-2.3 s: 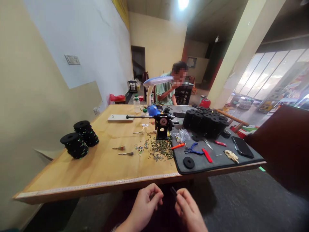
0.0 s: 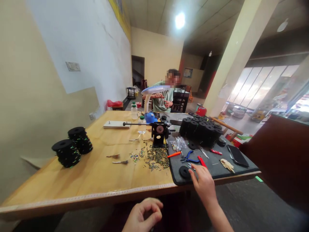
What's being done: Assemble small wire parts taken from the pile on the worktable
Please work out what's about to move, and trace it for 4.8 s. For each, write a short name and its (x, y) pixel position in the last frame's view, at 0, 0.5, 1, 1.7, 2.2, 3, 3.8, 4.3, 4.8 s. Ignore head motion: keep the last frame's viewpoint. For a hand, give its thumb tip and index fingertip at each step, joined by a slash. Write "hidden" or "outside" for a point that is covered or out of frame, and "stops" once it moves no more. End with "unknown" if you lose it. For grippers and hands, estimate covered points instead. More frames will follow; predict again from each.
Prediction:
thin line with small beads and metal fittings: hidden (144, 197) (123, 191) (119, 192) (111, 192) (110, 191) (123, 189) (127, 188) (132, 193)
left hand: (163, 212)/(159, 221) (141, 197)/(142, 201) (108, 196)/(110, 198) (110, 212)/(116, 208) (105, 213)/(111, 206) (106, 211)/(110, 192) (111, 206)/(113, 192) (111, 204)/(114, 192) (131, 194)/(131, 201)
right hand: (188, 170)/(187, 166) (142, 200)/(144, 207) (135, 190)/(134, 196) (124, 188)/(124, 193) (117, 188)/(117, 193) (114, 188)/(114, 193) (132, 186)/(129, 190) (136, 187)/(133, 191) (135, 193)/(134, 197)

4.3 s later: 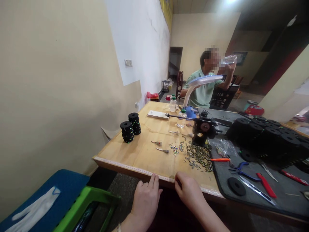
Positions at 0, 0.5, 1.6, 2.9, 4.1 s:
thin line with small beads and metal fittings: (170, 179) (178, 187) (207, 205) (206, 202) (207, 201)
left hand: (157, 187)/(159, 177) (179, 188)/(178, 195) (208, 199)/(204, 207) (207, 198)/(201, 204) (211, 200)/(206, 207)
right hand: (178, 180)/(175, 183) (181, 189)/(180, 192) (208, 212)/(209, 217) (209, 208)/(207, 216) (208, 208)/(205, 212)

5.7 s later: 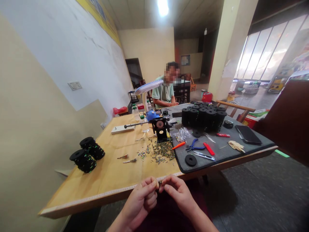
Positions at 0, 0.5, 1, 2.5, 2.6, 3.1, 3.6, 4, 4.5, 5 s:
right hand: (163, 186)/(162, 187) (163, 185)/(162, 191) (164, 185)/(161, 187) (162, 186)/(162, 190) (163, 186)/(162, 191) (162, 186)/(162, 187) (160, 186)/(163, 190) (162, 187)/(164, 191) (163, 182)/(161, 191) (163, 189)/(160, 192)

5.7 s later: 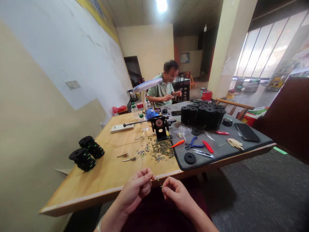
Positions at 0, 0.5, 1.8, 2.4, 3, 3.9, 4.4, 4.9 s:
right hand: (161, 188)/(165, 191) (164, 187)/(161, 190) (156, 184)/(155, 184) (157, 184)/(159, 189) (157, 187)/(158, 191) (158, 186)/(158, 190) (159, 186)/(158, 189) (157, 182)/(158, 185)

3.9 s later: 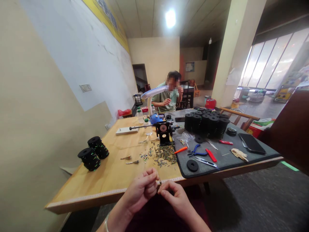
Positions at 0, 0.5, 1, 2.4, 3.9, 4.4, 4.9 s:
right hand: (161, 191)/(160, 195) (162, 191)/(160, 193) (160, 186)/(161, 190) (162, 188)/(162, 193) (162, 187)/(161, 187) (162, 182)/(162, 187) (163, 186)/(161, 187)

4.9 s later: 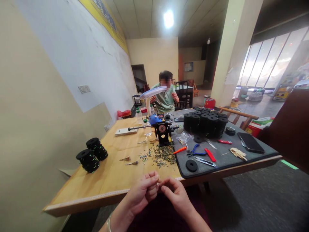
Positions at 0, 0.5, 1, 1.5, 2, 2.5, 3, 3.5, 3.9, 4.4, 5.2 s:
black foam spool disc: (191, 166) (191, 166) (191, 166) (191, 166) (191, 166) (191, 166) (191, 166) (190, 167) (163, 180) (146, 169) (149, 175)
thin line with small beads and metal fittings: (160, 182) (160, 184) (158, 183) (155, 181) (151, 180) (160, 178) (167, 178) (167, 178) (163, 179) (155, 182) (152, 186)
left hand: (160, 176)/(153, 182) (158, 176)/(153, 182) (157, 174)/(151, 181) (143, 176)/(141, 183) (128, 178)/(127, 184) (135, 186)/(137, 191) (158, 190)/(165, 178) (158, 191)/(163, 179) (159, 191)/(157, 168) (145, 176)/(142, 161) (146, 180)/(147, 168)
right hand: (161, 186)/(160, 188) (161, 181)/(161, 188) (160, 183)/(162, 190) (165, 179)/(165, 183) (164, 175)/(164, 178) (164, 176)/(164, 176) (181, 165)/(181, 163) (189, 165)/(191, 161) (165, 173)/(165, 169) (150, 187)/(152, 193) (151, 190)/(154, 200)

